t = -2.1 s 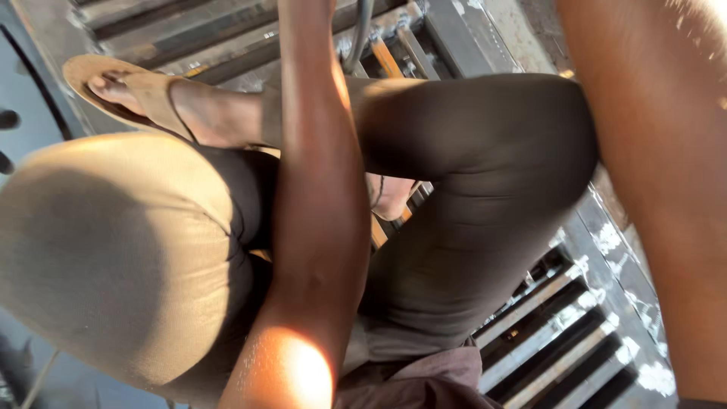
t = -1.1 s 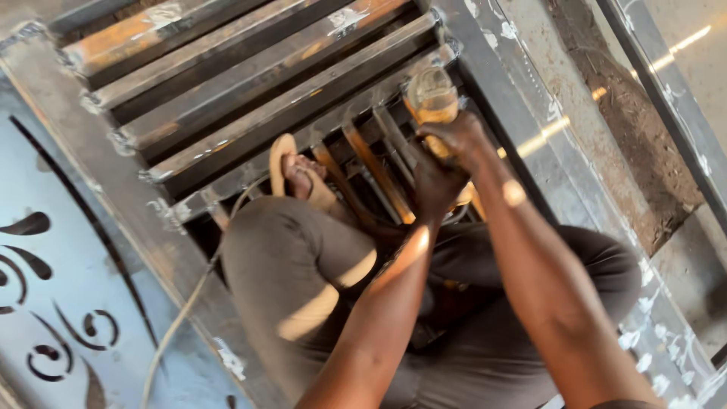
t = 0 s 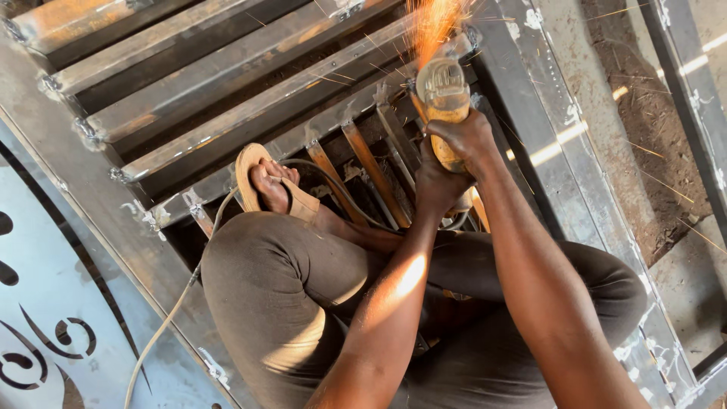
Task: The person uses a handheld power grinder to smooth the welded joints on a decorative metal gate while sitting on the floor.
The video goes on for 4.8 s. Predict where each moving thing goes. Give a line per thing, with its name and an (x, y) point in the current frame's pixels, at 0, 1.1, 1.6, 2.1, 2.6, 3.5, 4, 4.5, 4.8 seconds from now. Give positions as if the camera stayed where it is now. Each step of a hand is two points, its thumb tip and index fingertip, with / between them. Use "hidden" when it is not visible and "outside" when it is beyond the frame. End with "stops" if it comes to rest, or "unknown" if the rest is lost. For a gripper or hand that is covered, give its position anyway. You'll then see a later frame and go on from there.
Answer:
left hand: (485, 170)/(437, 129) (492, 175)/(443, 132) (494, 168)/(439, 148) (503, 168)/(439, 153) (498, 165)/(453, 158) (501, 171)/(437, 154) (501, 175)/(439, 157) (500, 176)/(444, 162) (498, 171)/(453, 162)
right hand: (428, 129)/(442, 117) (437, 134)/(452, 122) (435, 128)/(455, 107) (430, 131)/(451, 101) (430, 127)/(445, 99) (429, 131)/(446, 106) (431, 135)/(443, 109) (433, 132)/(446, 109) (433, 125)/(450, 101)

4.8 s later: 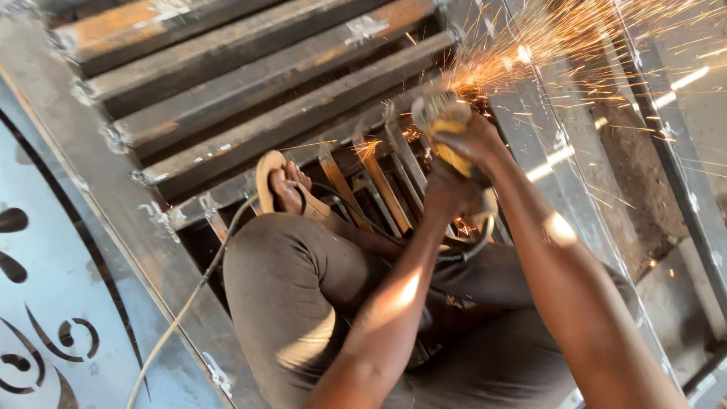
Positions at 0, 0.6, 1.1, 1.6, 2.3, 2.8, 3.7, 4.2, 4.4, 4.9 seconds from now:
yellow angle grinder: (452, 136) (456, 146) (459, 147) (475, 123) (478, 123) (469, 118) (476, 124) (476, 125) (470, 124) (471, 121)
left hand: (498, 187)/(455, 179) (499, 189)/(447, 172) (491, 192)/(453, 171) (508, 168)/(451, 128) (504, 169)/(463, 131) (501, 162)/(466, 127) (499, 167)/(462, 131) (499, 167)/(463, 134) (502, 167)/(467, 132) (499, 165)/(461, 131)
right hand: (437, 145)/(452, 125) (440, 151)/(454, 134) (441, 153)/(456, 132) (457, 126)/(470, 113) (458, 125)/(498, 115) (450, 121)/(488, 108) (454, 127)/(476, 120) (454, 125)/(487, 118) (451, 125)/(477, 118) (451, 123)/(468, 112)

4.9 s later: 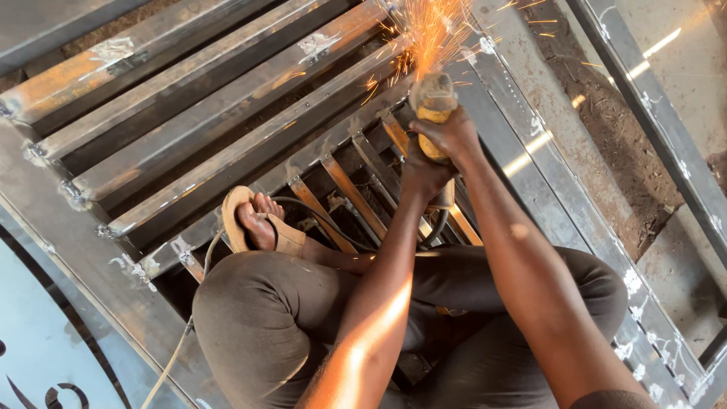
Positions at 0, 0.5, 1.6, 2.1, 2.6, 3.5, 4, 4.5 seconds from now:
left hand: (468, 164)/(426, 133) (466, 165)/(417, 134) (471, 159)/(424, 153) (468, 159)/(417, 149) (464, 154)/(439, 141) (475, 157)/(426, 144) (471, 168)/(426, 153) (473, 164)/(431, 152)
right hand: (415, 126)/(432, 111) (417, 126)/(430, 117) (415, 124)/(424, 113) (412, 122)/(420, 113) (418, 111)/(432, 96) (423, 117)/(430, 109) (417, 128)/(428, 120) (420, 128)/(437, 123)

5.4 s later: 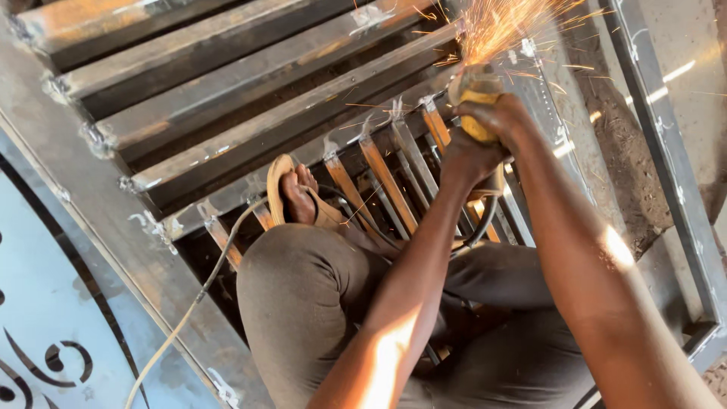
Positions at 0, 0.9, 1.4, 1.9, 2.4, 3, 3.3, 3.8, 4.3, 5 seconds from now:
yellow angle grinder: (479, 111) (492, 116) (496, 90) (498, 89) (487, 88) (492, 90) (502, 93) (498, 98) (492, 97) (490, 98)
left hand: (519, 157)/(476, 148) (522, 160)/(489, 137) (517, 131)/(481, 108) (517, 132)/(487, 109) (512, 132)/(480, 107) (507, 136)/(489, 117) (519, 137)/(495, 116) (516, 144)/(484, 120) (513, 144)/(490, 114) (511, 146)/(491, 122)
right hand: (461, 116)/(478, 114) (474, 116)/(500, 115) (476, 89)/(506, 83) (476, 91)/(512, 90) (468, 89)/(501, 78) (471, 89)/(498, 88) (480, 92)/(514, 90) (476, 97)/(511, 89) (466, 103)/(485, 91) (470, 106)/(489, 98)

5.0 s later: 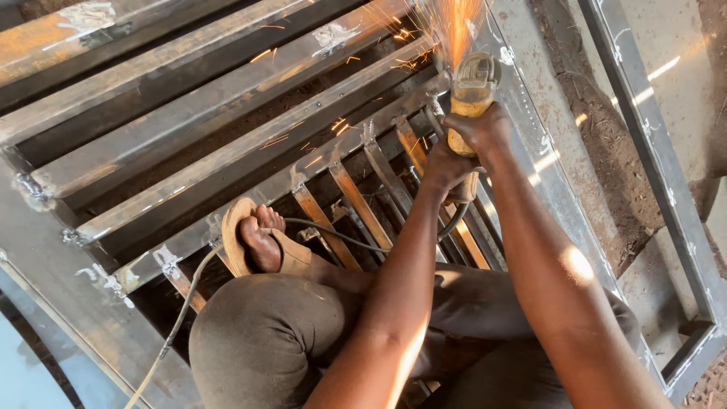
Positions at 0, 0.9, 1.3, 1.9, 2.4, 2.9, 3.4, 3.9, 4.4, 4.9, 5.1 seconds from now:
yellow angle grinder: (469, 114) (466, 108) (470, 105) (480, 100) (474, 94) (469, 101) (482, 104) (478, 114) (474, 112) (473, 118) (476, 111)
left hand: (493, 164)/(471, 137) (490, 157)/(468, 127) (485, 156)/(475, 130) (496, 154)/(476, 127) (497, 143)/(469, 121) (496, 144)/(462, 118) (501, 149)/(476, 128) (499, 155)/(479, 138) (491, 164)/(468, 139) (496, 168)/(475, 142) (497, 159)/(477, 133)
right hand: (447, 123)/(468, 112) (445, 114)/(462, 102) (447, 107)/(467, 98) (456, 107)/(475, 99) (453, 103)/(465, 91) (443, 106)/(460, 88) (451, 116)/(469, 106) (452, 123)/(473, 114) (449, 120)/(465, 109) (451, 123)/(476, 121) (453, 117)/(473, 114)

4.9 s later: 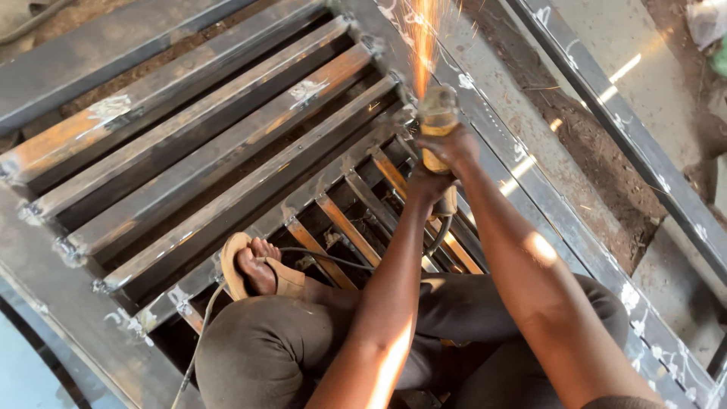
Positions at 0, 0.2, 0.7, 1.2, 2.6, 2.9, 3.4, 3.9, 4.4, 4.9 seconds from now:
yellow angle grinder: (438, 136) (439, 129) (435, 121) (435, 127) (443, 130) (445, 130) (436, 139) (428, 133) (416, 109) (418, 97)
left hand: (466, 177)/(444, 157) (464, 168)/(445, 148) (462, 162)/(441, 146) (464, 162)/(443, 140) (465, 171)/(450, 153) (467, 175)/(445, 152) (466, 174)/(451, 155) (463, 169)/(443, 148) (446, 144)/(401, 127) (443, 135)/(401, 120)
right hand: (420, 144)/(444, 138) (421, 138)/(441, 133) (415, 135)/(437, 119) (415, 135)/(439, 121) (422, 138)/(437, 128) (424, 141)/(442, 133) (419, 146)/(443, 137) (414, 137)/(435, 121) (398, 112)/(410, 107) (398, 98)/(411, 97)

